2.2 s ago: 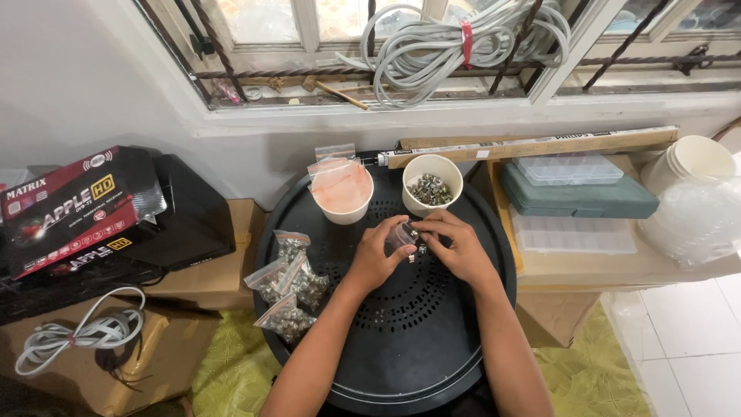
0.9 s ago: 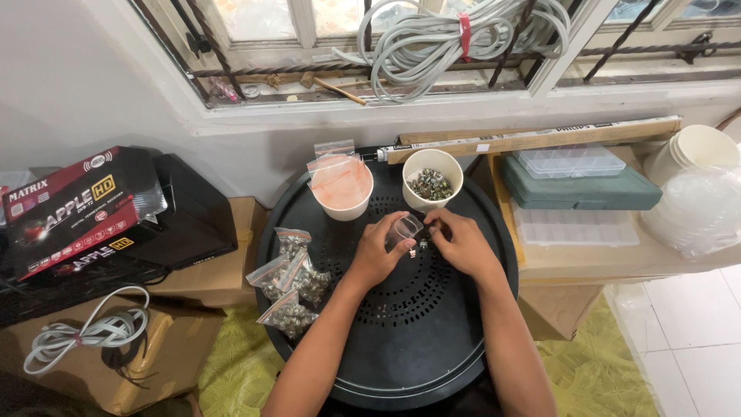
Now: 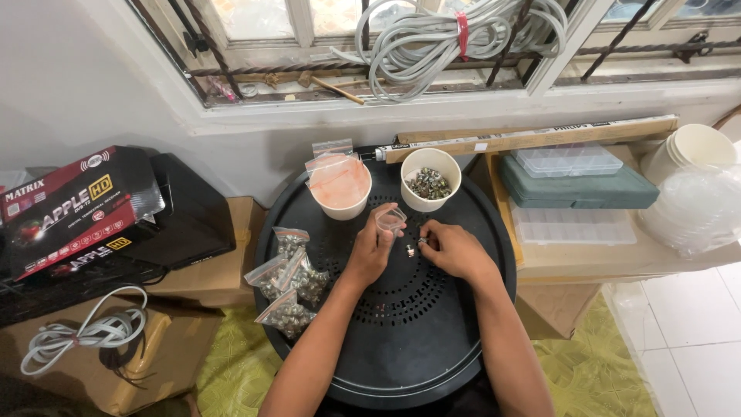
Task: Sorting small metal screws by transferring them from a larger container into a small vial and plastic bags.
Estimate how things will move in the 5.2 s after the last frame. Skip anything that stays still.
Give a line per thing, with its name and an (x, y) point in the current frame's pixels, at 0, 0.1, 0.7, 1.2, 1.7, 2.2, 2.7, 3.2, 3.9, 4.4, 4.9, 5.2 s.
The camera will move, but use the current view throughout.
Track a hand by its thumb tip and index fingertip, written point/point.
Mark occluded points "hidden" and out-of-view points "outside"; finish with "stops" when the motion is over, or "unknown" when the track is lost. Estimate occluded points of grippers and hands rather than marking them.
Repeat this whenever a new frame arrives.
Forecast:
small clear plastic zip bag: (390, 222) (394, 224) (404, 230) stops
small metal screw: (423, 241) (424, 239) (430, 220) (427, 217) (428, 216) (425, 220) (426, 219) (426, 218) (423, 219) (422, 221) (411, 228) hidden
left hand: (389, 230)/(396, 205) (401, 232)/(396, 205) (414, 244)/(405, 216) (413, 243)/(404, 215) (414, 242)/(405, 215) (414, 242)/(405, 214) (414, 241)/(406, 213) (415, 241)/(406, 214) (415, 243)/(406, 213) (416, 242)/(406, 214) (417, 244)/(409, 213) (412, 241)/(403, 213)
right hand: (422, 247)/(423, 239) (422, 245)/(424, 238) (431, 226)/(422, 212) (435, 215)/(419, 209) (432, 220)/(423, 209) (429, 221)/(422, 215) (426, 219)/(424, 216) (429, 218)/(426, 215) (429, 220)/(423, 218) (426, 218)/(422, 217) (419, 226)/(414, 224) (419, 224)/(410, 217)

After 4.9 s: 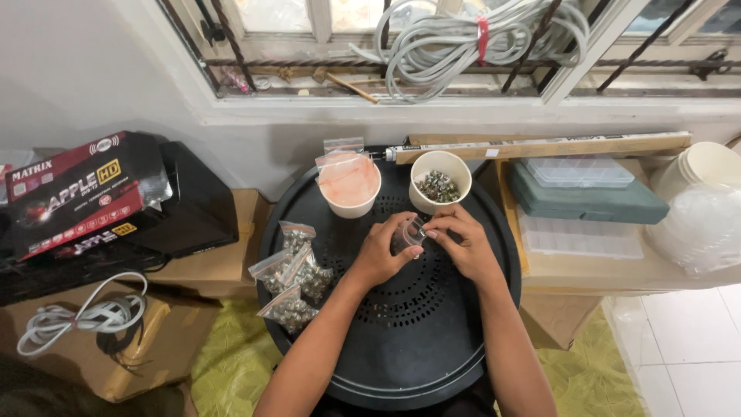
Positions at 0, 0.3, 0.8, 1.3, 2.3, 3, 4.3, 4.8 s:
small metal screw: (417, 255) (417, 255) (417, 255) (416, 252) (418, 247) (429, 219) (430, 218) (425, 227)
left hand: (424, 246)/(417, 215) (419, 243)/(412, 214) (400, 224)/(403, 207) (407, 231)/(406, 209) (410, 230)/(408, 209) (415, 232)/(411, 211) (420, 239)/(411, 213) (425, 245)/(413, 214)
right hand: (428, 229)/(423, 226) (428, 227)/(419, 219) (427, 238)/(419, 228) (421, 260)/(413, 241) (420, 254)/(417, 245) (433, 228)/(429, 213) (438, 221)/(430, 210) (431, 226)/(423, 218)

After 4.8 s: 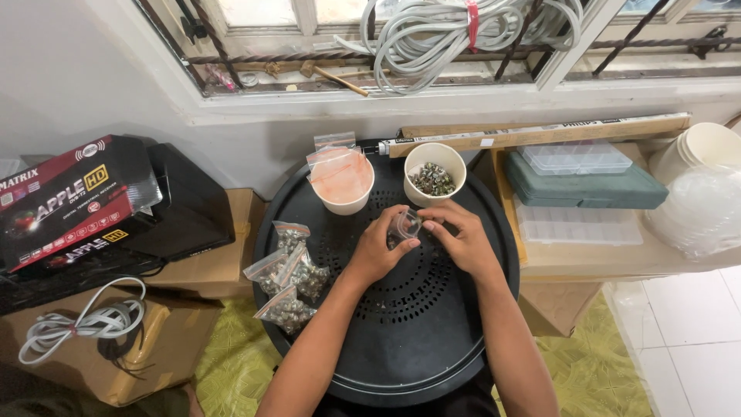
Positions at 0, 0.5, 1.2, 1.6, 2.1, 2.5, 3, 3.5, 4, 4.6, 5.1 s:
pinch of small metal screws: hidden hidden hidden hidden hidden hidden (419, 174) (448, 184) (461, 221) (453, 226) (451, 222)
right hand: (424, 221)/(416, 212) (425, 226)/(414, 220) (427, 217)/(422, 211) (424, 181)/(419, 170) (414, 186)/(412, 181) (413, 185)/(415, 180) (422, 177)/(419, 171) (448, 184)/(445, 181) (470, 225)/(463, 224) (456, 230)/(454, 225) (455, 227)/(453, 222)

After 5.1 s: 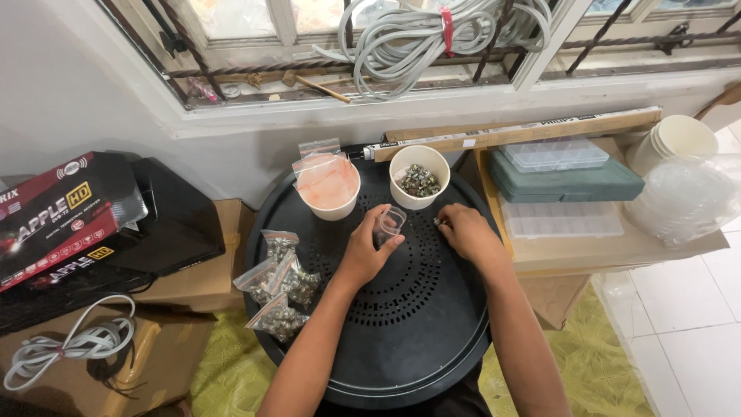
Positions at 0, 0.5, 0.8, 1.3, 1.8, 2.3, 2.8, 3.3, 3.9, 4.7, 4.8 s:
right hand: (443, 227)/(441, 221) (440, 228)/(440, 221) (440, 228)/(440, 220) (442, 227)/(445, 220) (433, 172)/(431, 167) (416, 185)/(417, 183) (414, 184)/(416, 183) (419, 177)/(425, 180) (446, 209)/(444, 211) (458, 199)/(459, 203) (455, 192)/(458, 196)

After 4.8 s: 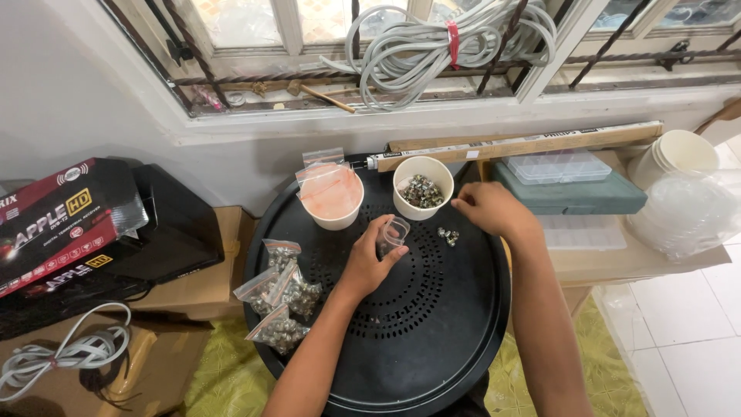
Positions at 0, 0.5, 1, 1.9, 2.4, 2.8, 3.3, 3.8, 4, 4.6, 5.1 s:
right hand: (457, 203)/(461, 208) (413, 191)/(412, 187) (414, 187)/(415, 185) (415, 190)/(418, 187) (429, 185)/(433, 175) (465, 218)/(465, 210) (461, 222)/(456, 213) (438, 240)/(438, 220) (443, 236)/(442, 229) (447, 233)/(447, 225) (428, 232)/(425, 223)

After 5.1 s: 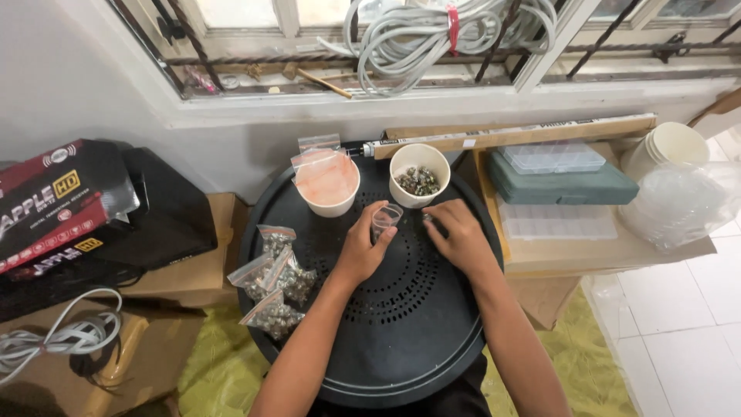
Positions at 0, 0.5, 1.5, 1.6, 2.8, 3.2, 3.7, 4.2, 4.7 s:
small metal screw: (427, 218) (398, 242) stops
small metal screw: hidden hidden hidden hidden (426, 213) (402, 236) stops
right hand: (424, 221)/(421, 211) (402, 245)/(398, 240) (455, 214)/(452, 208) (454, 214)/(453, 208) (426, 218)/(429, 211) (406, 239)/(403, 234) (416, 228)/(408, 228) (437, 214)/(434, 210) (443, 225)/(449, 219)

